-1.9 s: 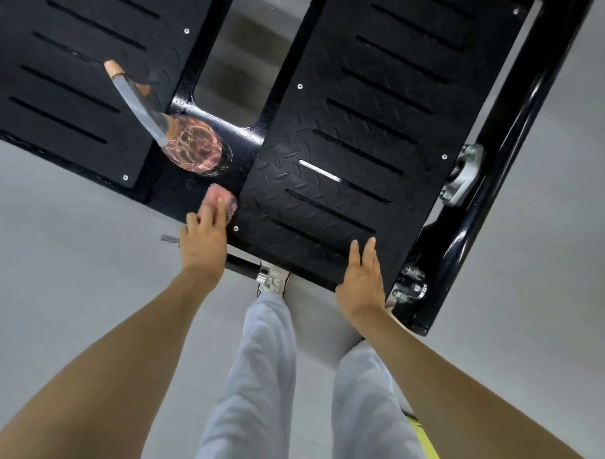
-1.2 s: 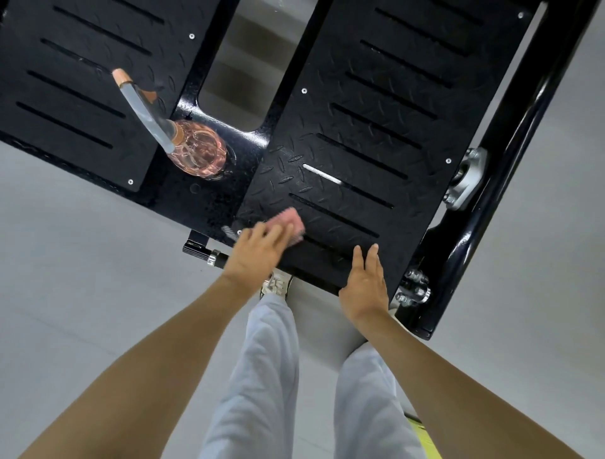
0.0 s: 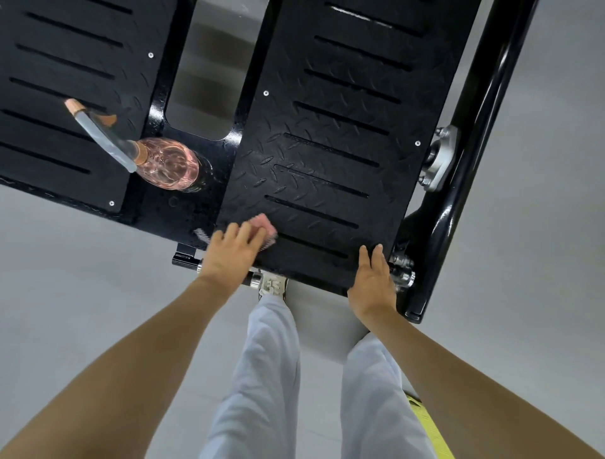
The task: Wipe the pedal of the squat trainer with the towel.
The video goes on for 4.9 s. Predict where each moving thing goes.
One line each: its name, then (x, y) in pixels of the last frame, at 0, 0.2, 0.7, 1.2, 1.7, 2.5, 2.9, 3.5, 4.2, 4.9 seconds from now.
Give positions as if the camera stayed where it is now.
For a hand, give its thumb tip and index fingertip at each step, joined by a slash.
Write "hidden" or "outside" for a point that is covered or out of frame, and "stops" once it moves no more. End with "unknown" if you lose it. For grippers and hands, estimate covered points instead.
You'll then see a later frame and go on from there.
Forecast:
pink towel: (264, 228) (256, 226) (292, 199) (344, 222) (256, 181) (369, 193) (287, 169) (293, 130) (335, 148) (302, 99)
left hand: (238, 255)/(264, 221) (232, 248)/(249, 220) (282, 221)/(285, 189) (321, 236)/(346, 212) (230, 201)/(249, 174) (357, 212)/(363, 178) (263, 193)/(284, 162) (285, 153)/(286, 126) (308, 168)/(336, 140) (294, 125)/(295, 99)
right hand: (356, 283)/(369, 242) (350, 279)/(366, 237) (358, 261)/(375, 219) (367, 261)/(377, 224) (361, 251)/(374, 210) (382, 240)/(390, 206) (380, 235)/(388, 196) (380, 204)/(393, 167) (390, 205)/(402, 167) (391, 179)/(400, 138)

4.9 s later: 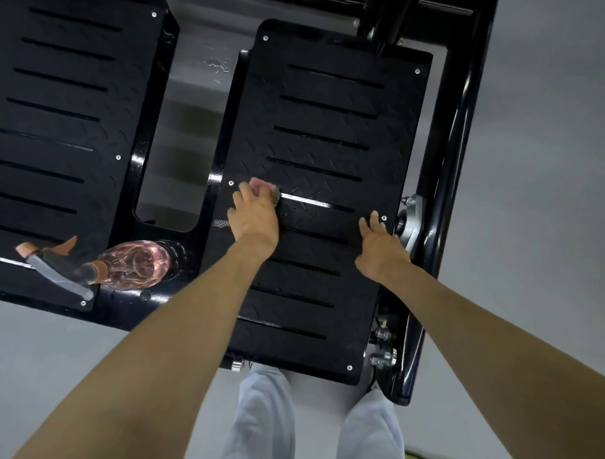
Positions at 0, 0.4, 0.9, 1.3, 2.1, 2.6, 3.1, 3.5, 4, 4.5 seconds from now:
pink towel: (265, 187) (354, 208) (259, 189) (270, 156) (266, 159) (286, 126) (366, 146) (276, 127) (291, 92) (375, 112)
left hand: (259, 213)/(258, 187) (344, 227)/(349, 192) (243, 211)/(259, 186) (266, 180)/(259, 149) (252, 184)/(260, 153) (285, 153)/(277, 124) (346, 165)/(362, 133) (258, 145)/(272, 121) (282, 114)/(280, 85) (356, 122)/(376, 98)
right hand: (361, 258)/(366, 214) (374, 262)/(364, 215) (368, 248)/(369, 211) (371, 222)/(382, 181) (391, 222)/(380, 179) (390, 223)/(381, 177) (385, 218)/(381, 176) (380, 182)/(390, 145) (367, 181)/(397, 120) (373, 180)/(397, 120)

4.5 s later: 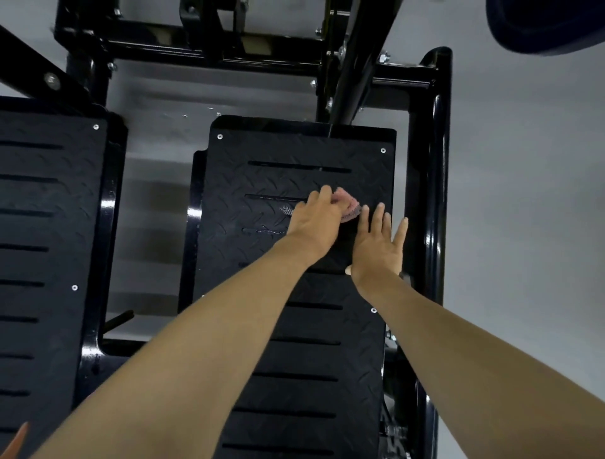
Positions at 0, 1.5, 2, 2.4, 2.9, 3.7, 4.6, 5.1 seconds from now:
pink towel: (346, 203) (347, 170) (246, 159) (406, 147) (300, 125) (211, 192) (190, 325) (179, 436)
left hand: (329, 216)/(345, 187) (331, 191)/(346, 160) (241, 174)/(243, 155) (379, 163)/(406, 131) (272, 150)/(295, 103) (193, 225)/(196, 181) (207, 354)/(175, 329) outside/(162, 444)
right hand: (356, 268)/(371, 206) (354, 260)/(370, 205) (360, 264)/(371, 205) (358, 254)/(373, 203) (355, 261)/(372, 205) (348, 267)/(369, 203) (300, 391)/(305, 350) (300, 451)/(305, 402)

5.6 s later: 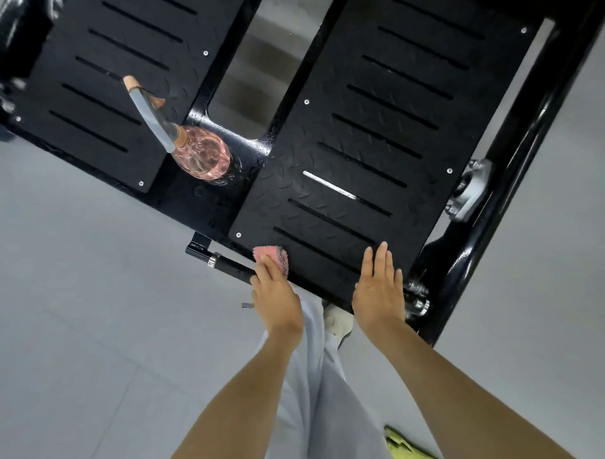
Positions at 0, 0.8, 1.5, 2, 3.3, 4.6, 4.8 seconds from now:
pink towel: (271, 257) (382, 320) (387, 310) (437, 230) (543, 13) (341, 96) (308, 128)
left hand: (276, 292)/(260, 259) (366, 375)/(374, 320) (359, 287)/(375, 293) (419, 210)/(445, 220) (493, 26)/outside (314, 125)/(342, 83) (297, 164)/(305, 119)
right hand: (363, 286)/(375, 243) (407, 306)/(440, 278) (426, 325)/(436, 289) (455, 275)/(485, 241) (511, 180)/(521, 173) (426, 182)/(458, 154) (381, 193)/(403, 160)

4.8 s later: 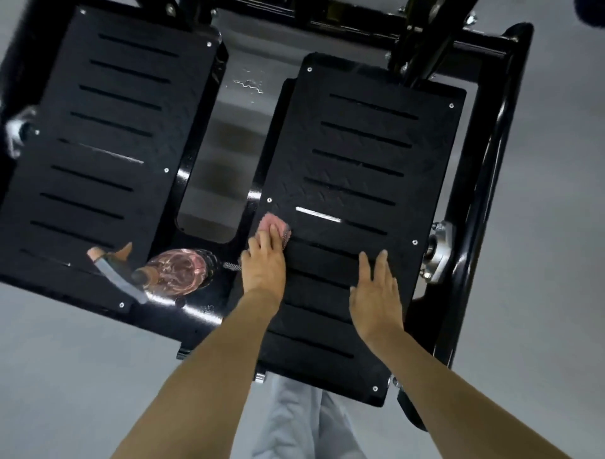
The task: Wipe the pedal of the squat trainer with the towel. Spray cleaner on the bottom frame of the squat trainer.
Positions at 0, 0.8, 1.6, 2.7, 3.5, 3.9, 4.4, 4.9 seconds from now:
pink towel: (274, 227) (170, 313) (146, 270) (223, 280) (214, 309) (191, 355) (292, 406) (508, 416)
pink spray bottle with gray nozzle: (166, 274) (166, 274) (216, 310) (268, 340) (249, 361) (253, 383) (319, 454) outside
left hand: (270, 262)/(270, 220) (147, 349)/(164, 308) (140, 296)/(139, 257) (207, 307)/(224, 273) (198, 344)/(212, 304) (178, 368)/(200, 361) (294, 402)/(324, 390) (490, 418)/(503, 368)
right hand: (355, 283)/(368, 247) (124, 298)/(171, 243) (202, 296)/(196, 319) (254, 328)/(256, 346) (236, 347)/(230, 363) (238, 370)/(243, 362) outside/(361, 385) outside

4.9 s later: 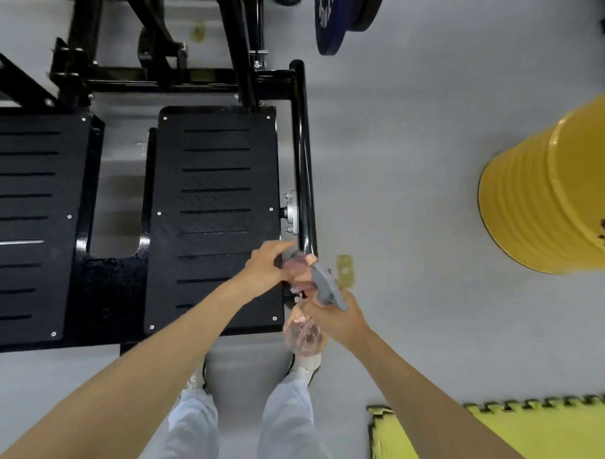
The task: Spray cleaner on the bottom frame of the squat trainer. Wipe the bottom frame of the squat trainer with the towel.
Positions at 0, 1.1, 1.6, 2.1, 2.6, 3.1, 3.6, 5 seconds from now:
pink towel: (297, 267) hidden hidden (344, 131) (356, 160) (342, 235) (331, 292) (365, 136)
pink spray bottle with gray nozzle: (309, 320) (297, 150) (314, 94) (305, 74) (327, 150) (331, 321) (224, 293) (278, 228)
left hand: (293, 274)/(298, 247) (316, 152)/(298, 117) (315, 101)/(315, 93) (293, 86)/(292, 84) (315, 161)/(313, 161) (318, 300)/(320, 298) (234, 279)/(229, 291) (363, 135)/(358, 131)
right hand: (301, 306)/(311, 299) (324, 164)/(296, 167) (326, 134)/(308, 139) (341, 123)/(340, 129) (351, 157)/(350, 159) (337, 243)/(336, 249) (340, 297)/(323, 296) (369, 140)/(366, 136)

